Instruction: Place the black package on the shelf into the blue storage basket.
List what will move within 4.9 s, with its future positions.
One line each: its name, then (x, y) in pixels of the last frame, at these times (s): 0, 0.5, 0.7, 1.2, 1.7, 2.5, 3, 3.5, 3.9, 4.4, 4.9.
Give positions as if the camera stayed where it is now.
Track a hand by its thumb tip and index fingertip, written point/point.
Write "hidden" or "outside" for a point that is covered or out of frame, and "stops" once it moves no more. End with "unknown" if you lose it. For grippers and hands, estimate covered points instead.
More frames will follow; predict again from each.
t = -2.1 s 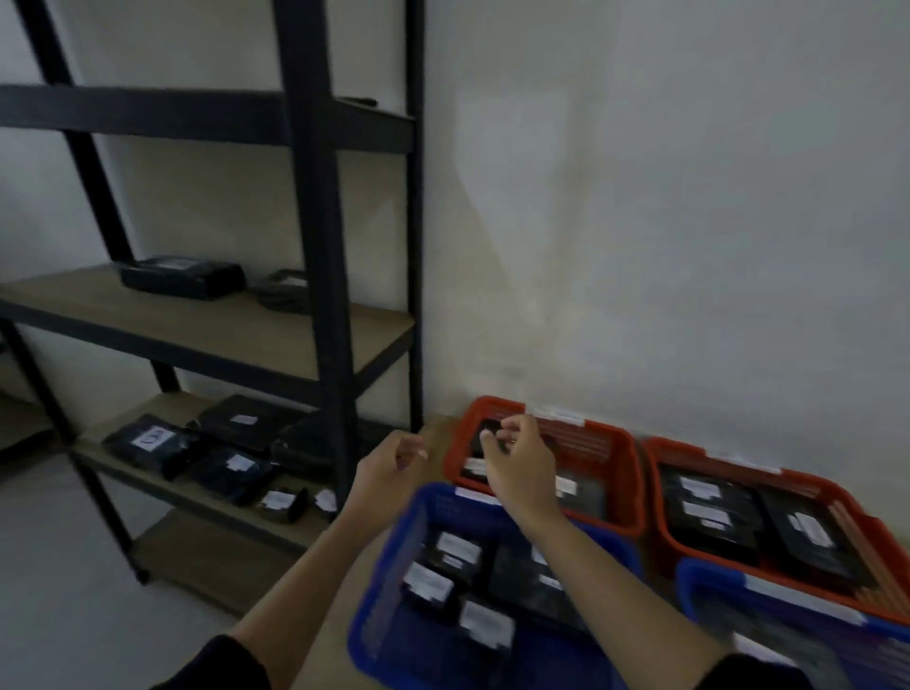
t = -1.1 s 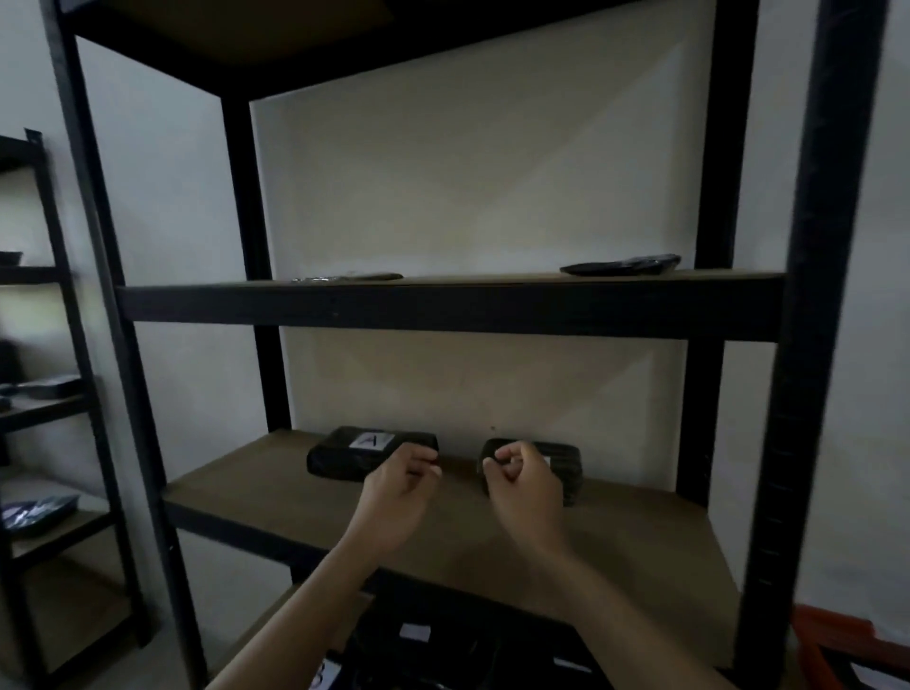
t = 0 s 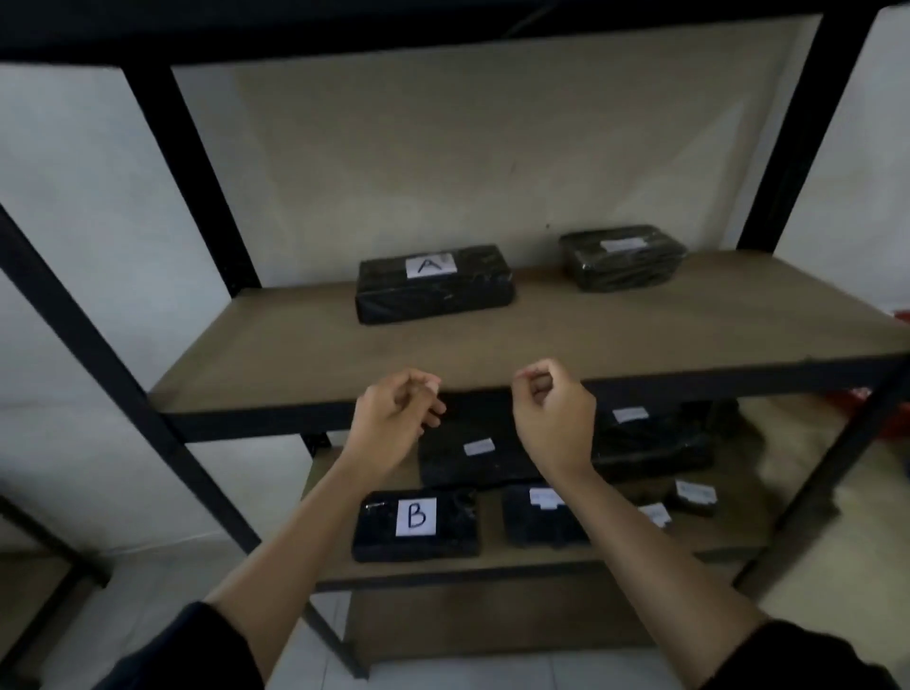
medium black RETURN package: (540, 515) (540, 515) (540, 515) (541, 512) (532, 515) (837, 497) outside outside outside outside outside
left hand: (431, 386)/(443, 388) (481, 504)/(488, 502) (504, 514)/(503, 506) (512, 514)/(497, 501) (465, 515)/(472, 517) (718, 480)/(751, 510) outside outside outside outside outside
right hand: (520, 375)/(518, 383) (540, 484)/(543, 482) (578, 503)/(590, 498) (583, 486)/(597, 489) (586, 482)/(583, 495) outside/(878, 466) outside outside outside outside outside

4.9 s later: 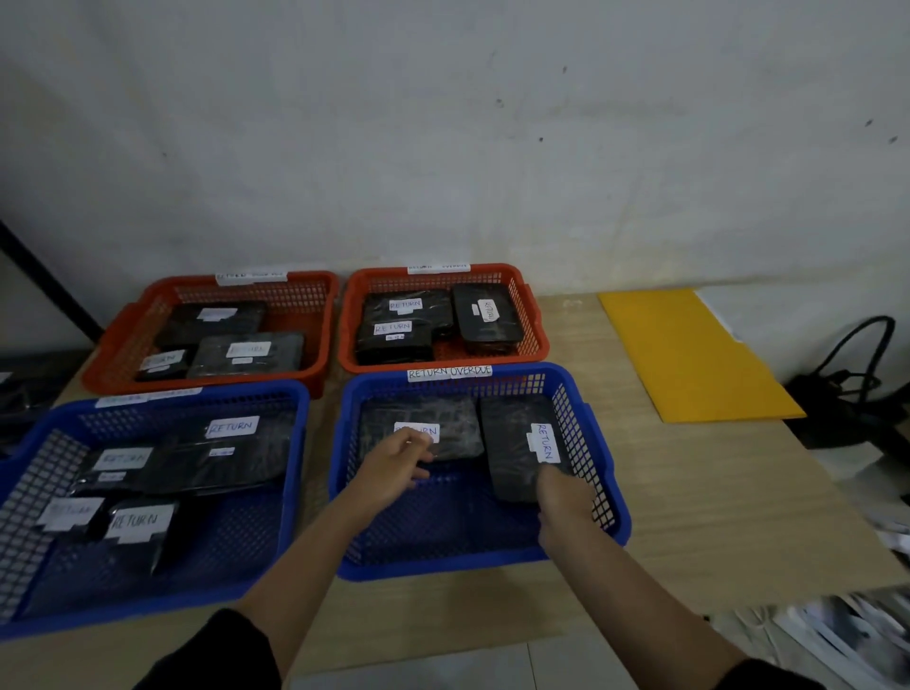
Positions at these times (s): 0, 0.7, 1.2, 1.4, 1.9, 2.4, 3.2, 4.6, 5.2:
small crinkled black RETURN package: outside outside outside outside outside outside outside (293, 511) (301, 532)
left hand: (425, 433)/(435, 441) outside outside outside outside outside outside (84, 480)/(110, 498) (82, 475)/(112, 488)
right hand: (537, 466)/(555, 478) (9, 478)/(73, 455) outside outside outside outside outside (237, 481)/(230, 508) (242, 490)/(238, 539)

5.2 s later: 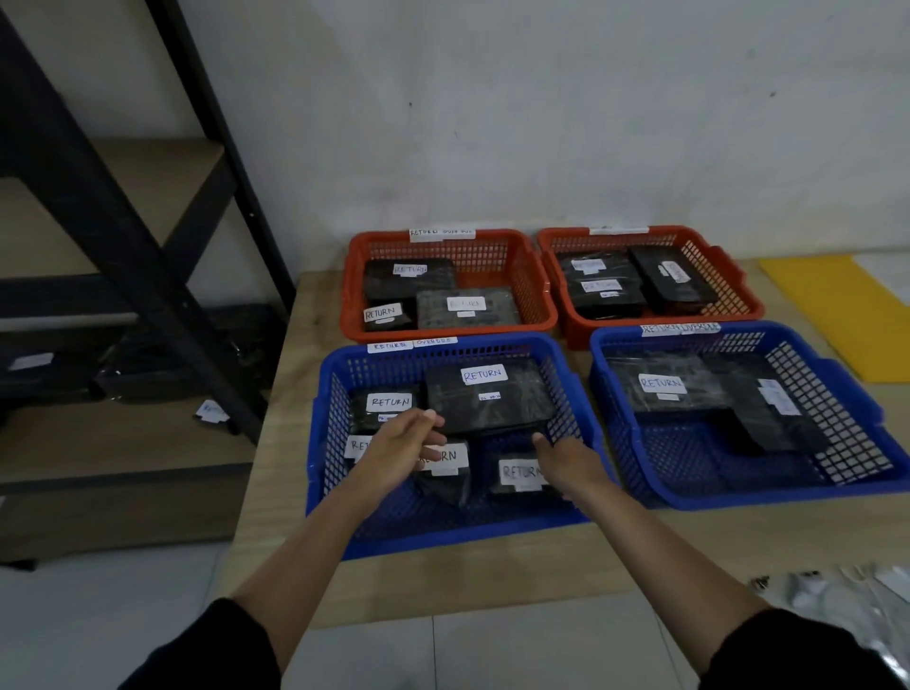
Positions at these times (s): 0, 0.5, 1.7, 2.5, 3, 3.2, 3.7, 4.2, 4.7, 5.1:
small boxy black RETURN package: (215, 415) (215, 415) (215, 415) (190, 413) (36, 407) outside outside (198, 435) (695, 409) (673, 439)
left hand: (429, 409)/(446, 423) (263, 400)/(287, 411) (87, 429)/(105, 437) (101, 434)/(125, 442) outside/(29, 443) outside outside (96, 428)/(128, 455) (556, 388)/(571, 417) (597, 386)/(608, 409)
right hand: (537, 430)/(546, 473) (330, 393)/(365, 409) (215, 409)/(233, 418) (202, 398)/(207, 405) (49, 386)/(57, 397) outside outside (223, 399)/(222, 427) (732, 385)/(718, 413) (690, 415)/(704, 445)

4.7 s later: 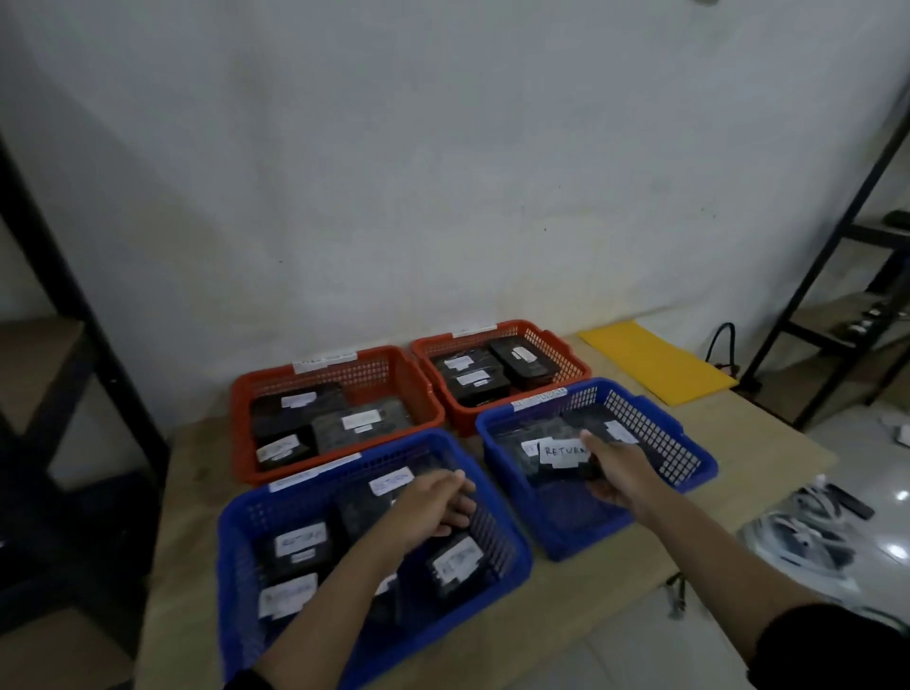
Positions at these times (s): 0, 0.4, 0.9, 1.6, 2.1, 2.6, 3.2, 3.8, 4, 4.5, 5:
small boxy black RETURN package: (564, 458) (561, 489) (559, 491) hidden hidden hidden hidden hidden hidden hidden hidden
left hand: (459, 471)/(477, 493) (491, 461)/(504, 479) (462, 452)/(478, 468) outside unknown
right hand: (581, 432)/(580, 457) (567, 465)/(584, 486) (563, 458)/(579, 482) outside unknown

